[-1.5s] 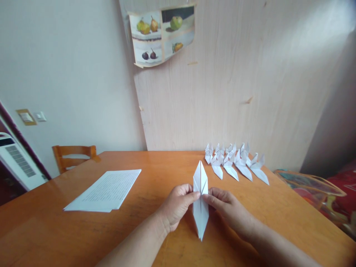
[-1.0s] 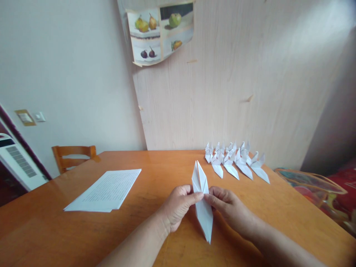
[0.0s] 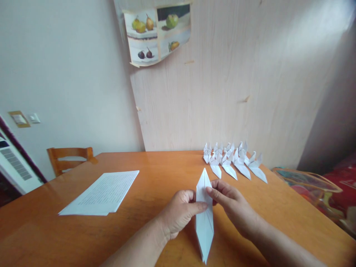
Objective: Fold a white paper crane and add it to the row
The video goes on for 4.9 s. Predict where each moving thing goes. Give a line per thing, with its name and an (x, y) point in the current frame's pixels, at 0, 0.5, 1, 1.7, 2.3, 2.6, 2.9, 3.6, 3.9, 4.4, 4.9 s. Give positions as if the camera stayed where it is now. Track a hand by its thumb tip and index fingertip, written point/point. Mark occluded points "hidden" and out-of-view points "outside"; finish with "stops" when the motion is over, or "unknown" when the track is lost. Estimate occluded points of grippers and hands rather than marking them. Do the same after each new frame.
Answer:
partly folded white paper crane: (204, 212) (210, 219) (210, 220) (201, 201) (200, 201) (202, 201) (202, 198) (202, 193) (203, 193) stops
left hand: (211, 207)/(213, 204) (217, 220)/(216, 218) (218, 222)/(216, 221) (204, 194)/(206, 193) (202, 192)/(201, 195) (192, 181)/(199, 197) (202, 196)/(203, 196) (202, 192)/(203, 195) (203, 193)/(203, 197) (203, 193)/(202, 199) (205, 195)/(203, 201)
right hand: (208, 188)/(208, 196) (216, 183)/(216, 186) (218, 181)/(220, 190) (207, 190)/(202, 202) (198, 206)/(200, 222) (200, 205)/(202, 220) (201, 205)/(202, 217) (207, 193)/(209, 196) (208, 194)/(211, 198) (206, 194)/(213, 200) (206, 197)/(210, 200)

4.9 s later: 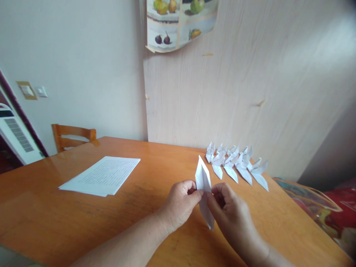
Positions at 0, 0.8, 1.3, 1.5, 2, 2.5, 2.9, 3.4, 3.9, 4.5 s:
left hand: (206, 192)/(203, 198) (203, 186)/(205, 194) (201, 185)/(202, 193) (203, 186)/(204, 193) (202, 186)/(199, 177) (202, 187)/(196, 182) (205, 192)/(206, 190) (203, 191)/(203, 189) (205, 191)/(202, 193) (206, 192)/(206, 193)
right hand: (207, 195)/(210, 198) (204, 201)/(200, 200) (209, 194)/(205, 191) (210, 188)/(210, 187) (210, 188)/(207, 200) (209, 190)/(211, 201) (207, 197)/(205, 198) (208, 194)/(207, 196) (208, 194)/(211, 198) (207, 195)/(208, 193)

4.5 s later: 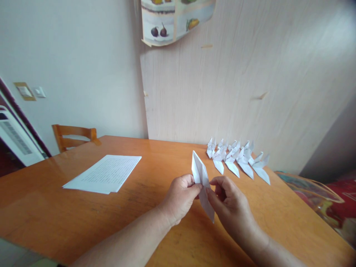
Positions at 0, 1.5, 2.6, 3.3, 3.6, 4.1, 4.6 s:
right hand: (208, 190)/(209, 188) (206, 195)/(203, 198) (205, 186)/(202, 183) (208, 187)/(212, 189) (206, 189)/(205, 192) (209, 183)/(211, 185) (209, 183)/(210, 193)

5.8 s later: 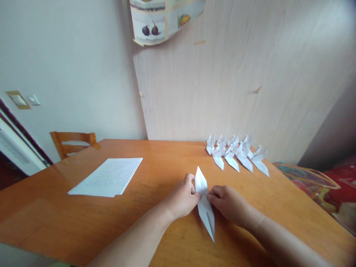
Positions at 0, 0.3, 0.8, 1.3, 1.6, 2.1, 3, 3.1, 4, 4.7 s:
left hand: (200, 196)/(197, 184) (197, 198)/(194, 179) (202, 197)/(213, 194) (198, 202)/(214, 197) (203, 201)/(214, 197) (204, 203)/(215, 201) (205, 207)/(211, 203) (205, 206)/(210, 204) (206, 209)/(211, 202) (208, 209)/(211, 199)
right hand: (210, 197)/(213, 204) (211, 198)/(211, 202) (212, 199)/(214, 200) (211, 199)/(215, 203) (211, 200)/(216, 203) (207, 206)/(219, 209) (212, 211)/(220, 213) (213, 210)/(219, 212) (215, 208)/(219, 208) (217, 209)/(217, 208)

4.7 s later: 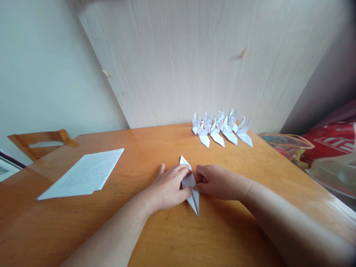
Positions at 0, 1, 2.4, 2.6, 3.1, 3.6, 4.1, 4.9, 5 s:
left hand: (191, 188)/(194, 178) (190, 185)/(195, 174) (189, 191)/(196, 174) (189, 191)/(196, 174) (189, 190)/(196, 174) (191, 195)/(196, 174) (195, 202)/(195, 173) (197, 211)/(194, 171) (197, 214)/(193, 171)

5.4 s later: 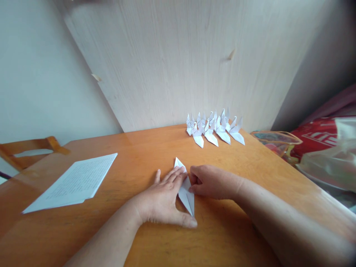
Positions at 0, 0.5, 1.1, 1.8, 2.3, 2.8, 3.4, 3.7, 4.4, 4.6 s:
left hand: (197, 227)/(188, 172) (181, 181)/(193, 174) (181, 188)/(189, 178) (181, 189)/(189, 177) (182, 189)/(189, 177) (181, 189)/(189, 177) (183, 191)/(188, 173) (183, 187)/(188, 173) (175, 190)/(187, 177) (174, 192)/(187, 179)
right hand: (198, 188)/(197, 187) (196, 187)/(195, 187) (190, 189)/(193, 194) (190, 196)/(193, 193) (196, 208)/(194, 198) (192, 184)/(195, 187) (190, 176)/(191, 179) (186, 181)/(193, 181) (186, 176)/(187, 172) (186, 175)/(185, 168)

